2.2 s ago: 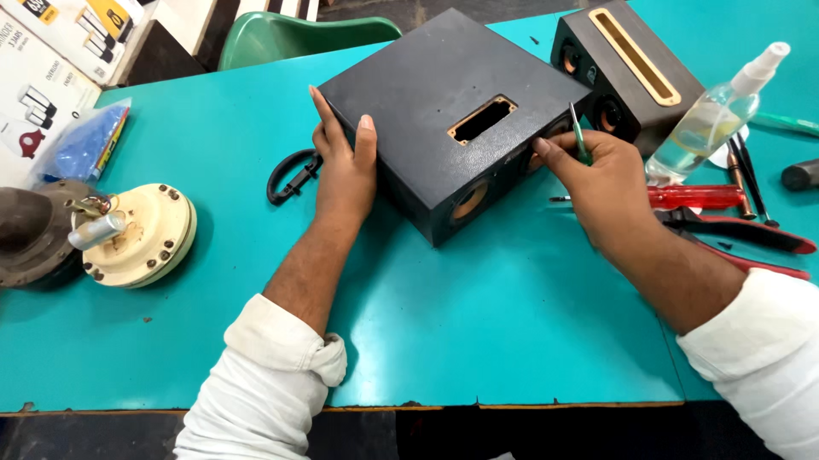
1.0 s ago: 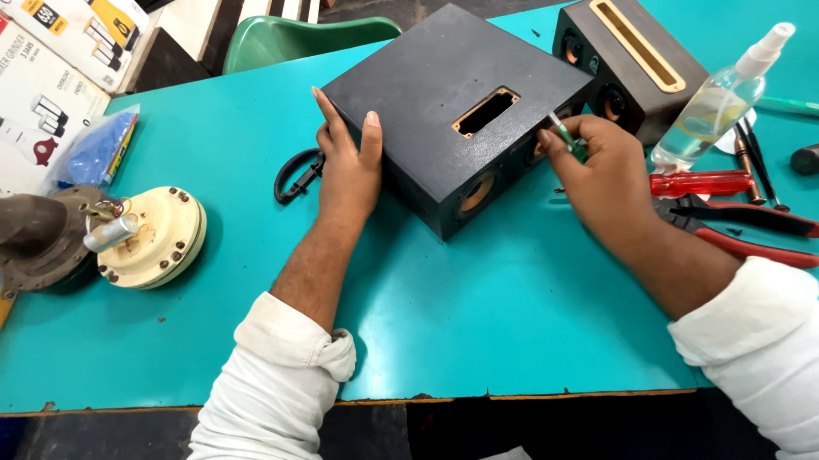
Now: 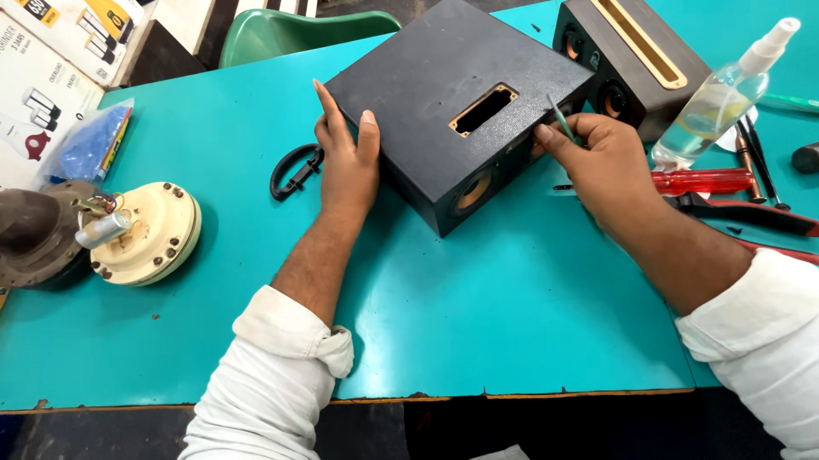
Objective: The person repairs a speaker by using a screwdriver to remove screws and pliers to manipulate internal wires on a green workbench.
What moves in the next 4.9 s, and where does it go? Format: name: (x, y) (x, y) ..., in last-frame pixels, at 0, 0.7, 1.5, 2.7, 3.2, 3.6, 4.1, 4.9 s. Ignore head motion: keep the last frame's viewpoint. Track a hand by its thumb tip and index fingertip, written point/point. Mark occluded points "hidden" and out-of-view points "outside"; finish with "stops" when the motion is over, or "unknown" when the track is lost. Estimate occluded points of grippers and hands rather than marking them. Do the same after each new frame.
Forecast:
large black speaker box: (456, 112) (456, 114) (458, 115) (458, 115) (458, 114) (456, 114) (458, 102) (436, 96)
small green screwdriver: (566, 125) (572, 135) (563, 139) (544, 197) (595, 158) (597, 158) (596, 172) (594, 194)
left hand: (368, 118)/(311, 88) (367, 117)/(311, 87) (365, 115)/(318, 82) (363, 114)/(320, 81) (363, 114)/(319, 82) (363, 111)/(318, 80) (482, 182)/(489, 138) (438, 146)/(443, 117)
right hand: (539, 133)/(536, 146) (543, 138)/(546, 143) (539, 142)/(543, 145) (538, 214)/(538, 200) (593, 166)/(595, 150) (602, 173)/(596, 145) (627, 168)/(605, 158) (594, 191)/(609, 165)

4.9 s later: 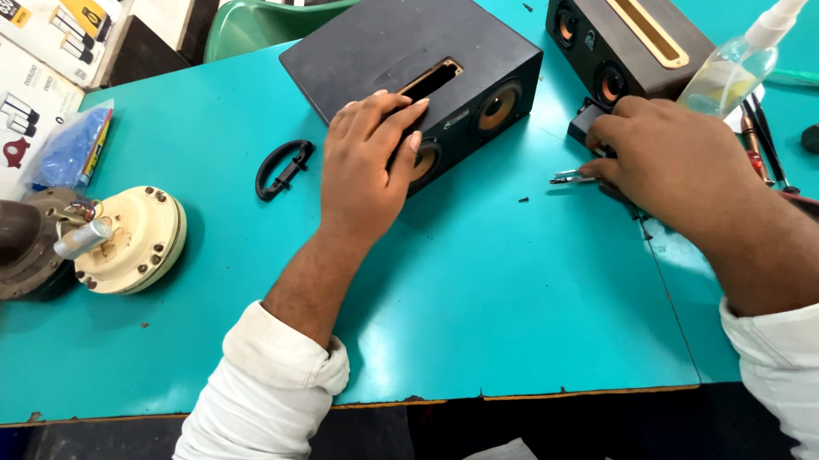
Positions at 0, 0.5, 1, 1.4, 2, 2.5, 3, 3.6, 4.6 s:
large black speaker box: (412, 83) (415, 94) (416, 101) (417, 100) (418, 99) (418, 100) (419, 101) (416, 97) (412, 99)
left hand: (418, 136)/(422, 104) (440, 153)/(454, 119) (415, 135)/(431, 117) stops
right hand: (586, 175)/(601, 147) (536, 120)/(538, 112) (538, 113)/(545, 106) (539, 120)/(543, 110) (539, 113)/(543, 106) (540, 117)/(546, 110) (539, 117)/(545, 110) (540, 115)/(545, 111) (544, 103)/(548, 110)

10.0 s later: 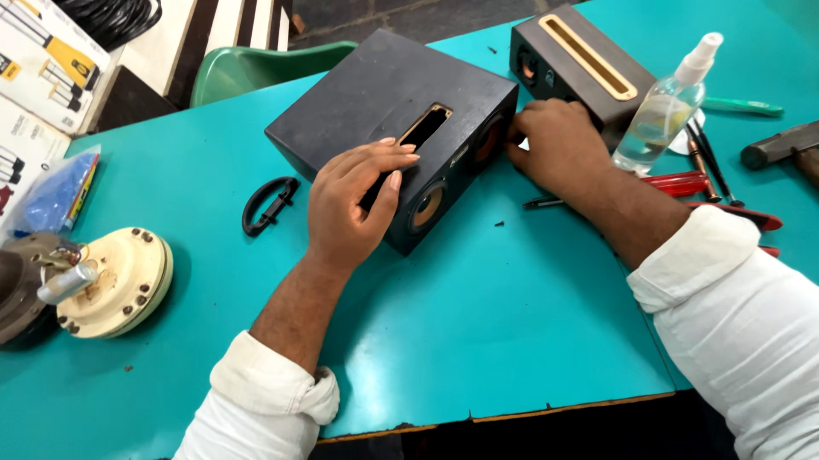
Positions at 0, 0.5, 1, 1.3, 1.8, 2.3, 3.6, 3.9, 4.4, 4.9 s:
large black speaker box: (394, 134) (388, 137) (390, 140) (390, 137) (392, 136) (392, 138) (385, 142) stops
small black screw: hidden (495, 213) (488, 238) stops
left hand: (393, 173)/(408, 162) (388, 175)/(403, 164) (389, 178)/(404, 167) (391, 178)/(407, 163) (401, 183)/(412, 156) (398, 184)/(409, 159) (395, 187)/(406, 160) stops
right hand: (510, 151)/(514, 146) (505, 214)/(497, 211) (487, 170)/(487, 160) (475, 180)/(484, 166) (478, 179)/(482, 174) (475, 176)/(476, 174) (478, 180)/(481, 174) (474, 176)/(478, 170) (477, 181)/(478, 175) (475, 180)/(473, 170)

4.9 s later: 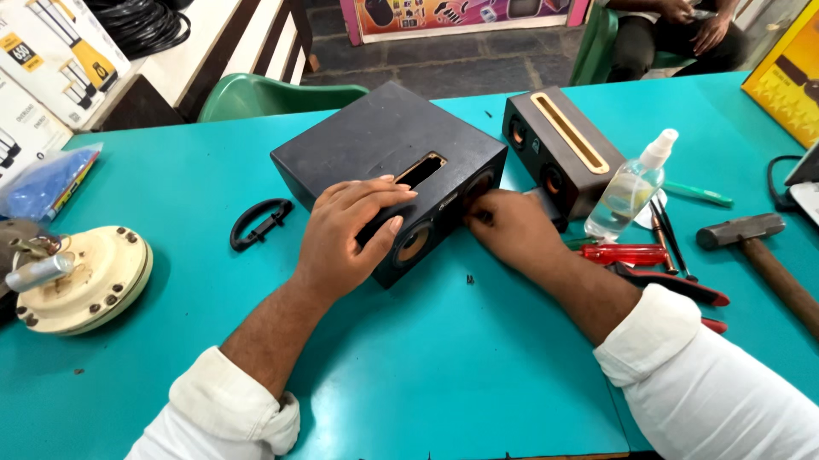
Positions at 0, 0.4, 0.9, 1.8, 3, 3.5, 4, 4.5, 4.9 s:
small black screw: hidden hidden hidden hidden hidden (475, 261) (472, 282) stops
left hand: (397, 220)/(408, 196) (397, 219)/(408, 197) (397, 219)/(408, 197) (398, 220)/(409, 199) (397, 218)/(410, 200) (399, 220)/(408, 200) (417, 246)/(417, 198) stops
right hand: (468, 222)/(467, 213) (473, 226)/(475, 219) (470, 228)/(475, 223) (468, 226)/(473, 221) (473, 228)/(472, 221) (483, 267)/(480, 257) (453, 217)/(455, 216) (451, 219)/(455, 217) (452, 225)/(459, 216)

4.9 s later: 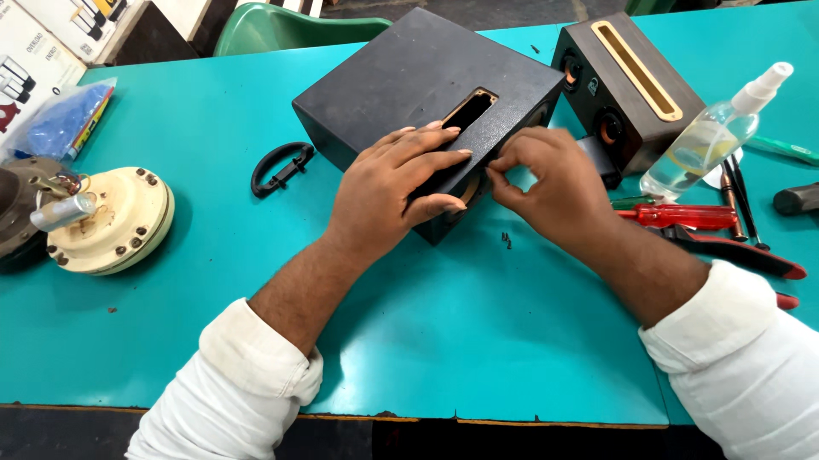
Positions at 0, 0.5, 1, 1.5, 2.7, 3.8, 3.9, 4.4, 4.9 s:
red and black pliers: (719, 253) (719, 253) (682, 243) (696, 214) (552, 237) (543, 235) (541, 233) (556, 205) (602, 219)
left hand: (465, 207)/(464, 151) (473, 209)/(469, 147) (457, 193)/(466, 150) (462, 199)/(464, 156) (443, 204)/(457, 163) stops
right hand: (494, 180)/(503, 170) (557, 161)/(581, 154) (674, 272)/(709, 254) (708, 227)/(696, 238) (557, 221)/(550, 260) (537, 236)/(539, 258) (536, 238)/(546, 257) (581, 235)/(606, 193) (606, 226)/(596, 231)

